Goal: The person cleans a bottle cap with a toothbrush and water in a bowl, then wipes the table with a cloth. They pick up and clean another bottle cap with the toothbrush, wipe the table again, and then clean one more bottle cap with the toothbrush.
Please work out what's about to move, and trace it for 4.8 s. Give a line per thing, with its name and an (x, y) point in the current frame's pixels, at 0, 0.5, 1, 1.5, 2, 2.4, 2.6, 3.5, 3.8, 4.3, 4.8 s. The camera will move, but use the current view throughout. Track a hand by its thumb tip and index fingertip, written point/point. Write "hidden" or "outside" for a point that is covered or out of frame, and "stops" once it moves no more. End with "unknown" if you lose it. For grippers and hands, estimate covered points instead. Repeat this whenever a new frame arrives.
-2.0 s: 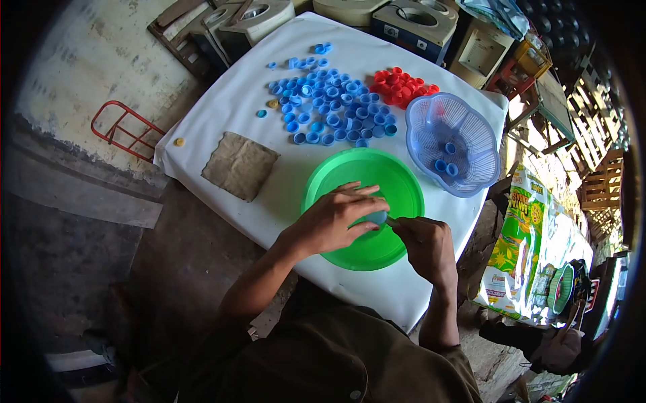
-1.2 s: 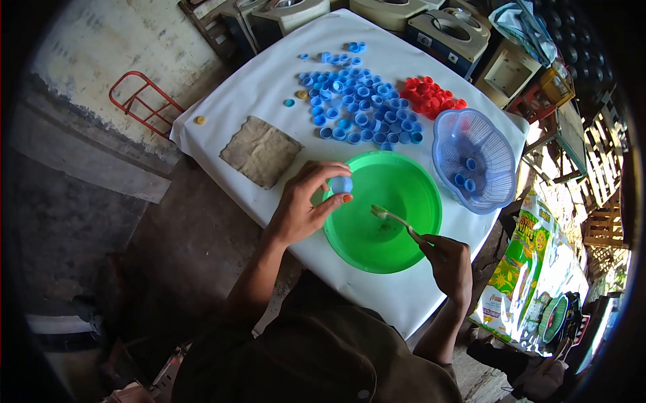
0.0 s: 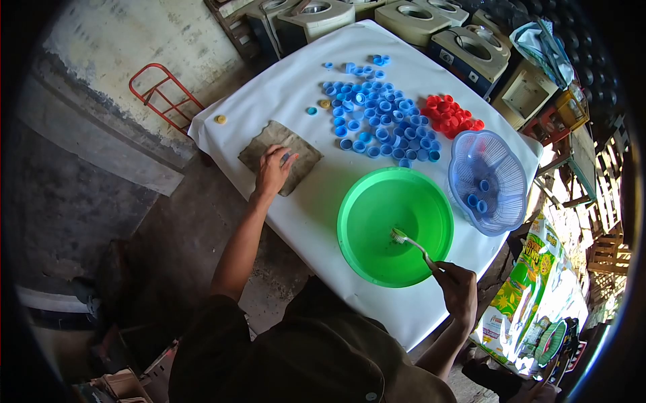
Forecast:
green and white toothbrush: (419, 247) (419, 247) (418, 248) (419, 248) (416, 247) (424, 253) (424, 254) (422, 255) (425, 255) (429, 259) (422, 264)
blue bottle cap: (286, 158) (283, 148) (273, 145) (269, 143) (281, 150) (282, 147) (282, 147) (276, 157) (284, 155) (405, 142) (475, 185)
left hand: (294, 158)/(289, 150) (289, 145)/(286, 138) (275, 142)/(275, 136) (275, 143)/(275, 137) (286, 152)/(287, 142) (287, 150)/(285, 142) (290, 145)/(287, 137) (282, 162)/(280, 154) (288, 159)/(285, 149) (409, 151)/(423, 136) (478, 178)/(494, 162)
right hand: (435, 272)/(437, 264) (435, 272)/(436, 264) (433, 273)/(435, 265) (433, 272)/(436, 265) (432, 271)/(433, 265) (437, 275)/(439, 269) (437, 278)/(437, 272) (436, 279)/(435, 274) (438, 279)/(437, 275) (441, 285)/(440, 283) (433, 290)/(434, 287)

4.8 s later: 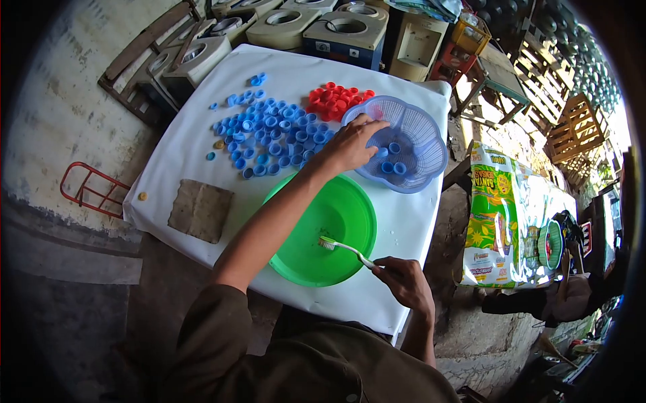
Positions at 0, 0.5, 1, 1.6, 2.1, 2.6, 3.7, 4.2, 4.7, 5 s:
green and white toothbrush: (352, 251) (366, 237) (351, 240) (352, 237) (357, 227) (360, 233) (352, 229) (331, 228) (334, 229) (337, 229)
brown-grey cloth: (201, 211) (199, 208) (211, 212) (232, 217) stops
blue bottle cap: hidden hidden hidden hidden hidden (290, 150) (308, 219) (304, 209) stops
left hand: (375, 147)/(384, 124) (233, 209)/(221, 199) (233, 205)/(235, 198) (251, 243)/(248, 229) (246, 190)/(244, 183) (293, 156)/(289, 139) (308, 231)/(314, 209) (308, 220)/(295, 189) (308, 222)/(293, 194) (310, 223)/(295, 196)
right hand: (375, 270)/(376, 266) (387, 258)/(388, 256) (373, 260)/(375, 256) (370, 259)/(375, 255) (371, 245)/(374, 259) (369, 255)/(370, 268) (362, 256)/(365, 256) (349, 248)/(351, 238) (354, 249)/(354, 239) (356, 248)/(355, 238)

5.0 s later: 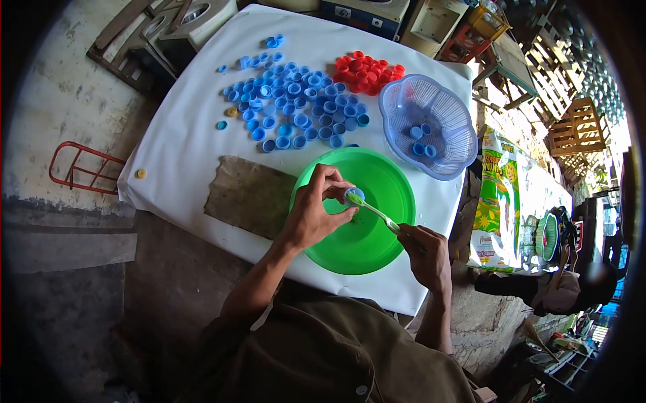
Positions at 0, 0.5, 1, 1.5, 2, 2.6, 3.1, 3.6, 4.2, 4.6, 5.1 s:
green and white toothbrush: (382, 216) (382, 219) (379, 214) (382, 207) (394, 202) (380, 209) (382, 210) (393, 199) (376, 211) (371, 217) (389, 207)
blue bottle cap: (354, 196) (346, 197) (348, 194) (343, 190) (346, 188) (345, 190) (349, 197) (352, 204) (346, 192) (344, 186) (337, 189)
left hand: (354, 209)/(340, 180) (348, 209)/(338, 180) (346, 208)/(350, 181) (336, 204)/(344, 176) (336, 202)/(346, 173) (334, 198)/(341, 172) (338, 203)/(349, 180) (338, 207)/(359, 191) (336, 204)/(345, 175) (337, 203)/(341, 170) (336, 200)/(338, 175)
right hand: (401, 237)/(400, 226) (404, 238)/(404, 227) (399, 238)/(400, 228) (396, 233)/(397, 221) (405, 232)/(407, 220) (394, 234)/(396, 220) (399, 233)/(399, 218) (409, 224)/(410, 209) (391, 234)/(393, 220) (388, 241)/(390, 229) (409, 232)/(410, 221)

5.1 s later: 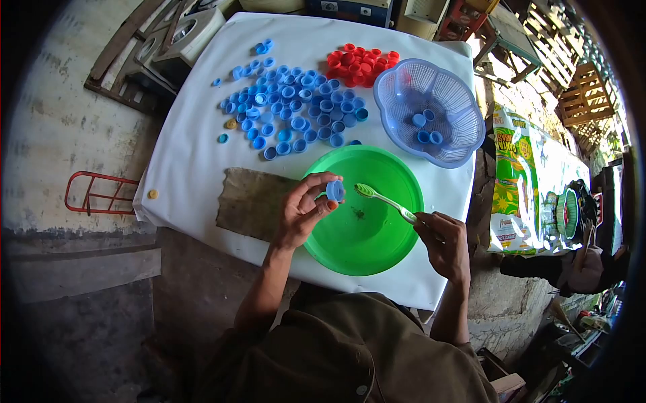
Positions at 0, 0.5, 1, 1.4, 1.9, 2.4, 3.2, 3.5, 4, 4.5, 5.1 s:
green and white toothbrush: (393, 204) (379, 210) (391, 195) (380, 212) (389, 198) (387, 194) (376, 219) (375, 214) (391, 194) stops
blue bottle cap: (335, 191) (343, 190) (337, 200) (336, 199) (334, 200) (341, 202) (348, 205) (346, 203) (350, 206) (346, 200) (346, 209)
left hand: (334, 204)/(335, 177) (344, 205)/(344, 179) (338, 212)/(334, 188) (338, 212)/(332, 181) (334, 210)/(333, 201) (340, 215)/(338, 202) (342, 217)/(343, 205) (343, 216)/(341, 203) (347, 214)/(344, 207) (347, 210)/(350, 196) (345, 217)/(349, 197)
right hand: (415, 228)/(416, 217) (402, 232)/(403, 223) (410, 221)/(411, 210) (405, 228)/(406, 218) (407, 224)/(408, 216) (405, 222)/(406, 213) (401, 238)/(399, 229) (400, 233)/(401, 226) (408, 223)/(410, 220) stops

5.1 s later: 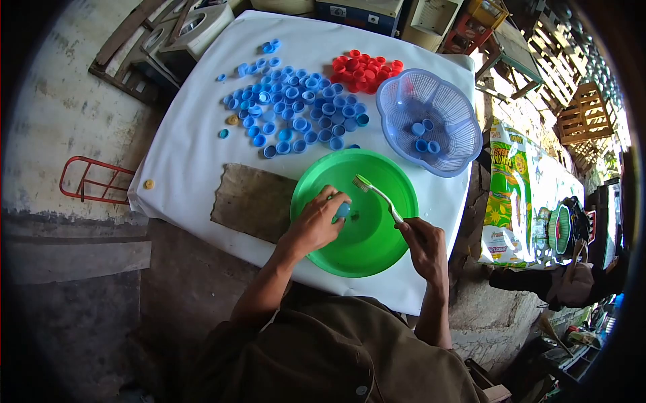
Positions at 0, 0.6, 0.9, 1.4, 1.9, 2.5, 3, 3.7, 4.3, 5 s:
green and white toothbrush: (387, 199) (392, 195) (387, 200) (388, 209) (387, 220) (387, 224) (386, 222) (386, 222) (392, 200) (399, 194)
blue bottle cap: (342, 211) (351, 195) (356, 196) (368, 202) (371, 205) (369, 202) (363, 201) (365, 199) (290, 191) (251, 200)
left hand: (340, 219)/(346, 200) (355, 207)/(356, 185) (356, 209)/(364, 184) (370, 216)/(380, 195) (374, 216)/(382, 195) (374, 212)/(379, 192) (372, 212)/(372, 189) (374, 209)/(373, 188) (299, 198)/(290, 182) (250, 205)/(248, 188)
right hand: (402, 224)/(402, 226) (406, 223)/(402, 225) (400, 228)/(397, 231) (403, 231)/(399, 237) (401, 237)/(398, 243) (408, 230)/(399, 254) (409, 229)/(397, 250) (405, 228)/(394, 249) (418, 219)/(412, 240) (421, 210)/(414, 228)

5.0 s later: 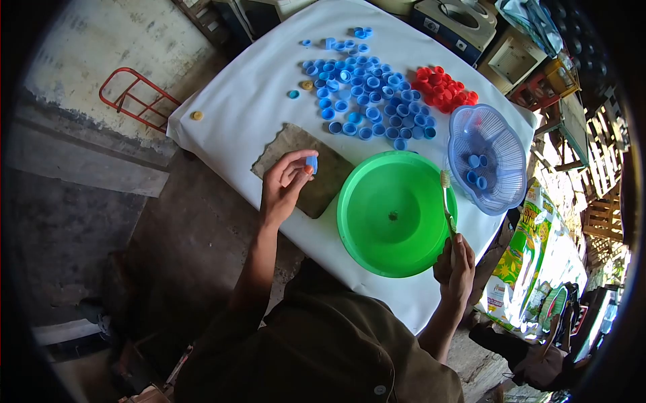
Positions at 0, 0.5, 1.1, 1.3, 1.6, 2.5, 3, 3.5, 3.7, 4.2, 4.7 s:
blue bottle cap: (311, 164) (317, 183) (320, 185) (324, 184) (324, 181) (324, 181) (316, 172) (319, 174) (318, 171) (309, 160) (322, 157)
left hand: (309, 168)/(311, 152) (318, 185)/(323, 175) (308, 196)/(319, 185) (307, 190)/(317, 180) (308, 187)/(317, 177) (307, 183)/(320, 169) (321, 175)/(318, 162) (319, 178)/(320, 164) (320, 175)/(319, 162) (313, 166)/(307, 150) (326, 162)/(325, 148)

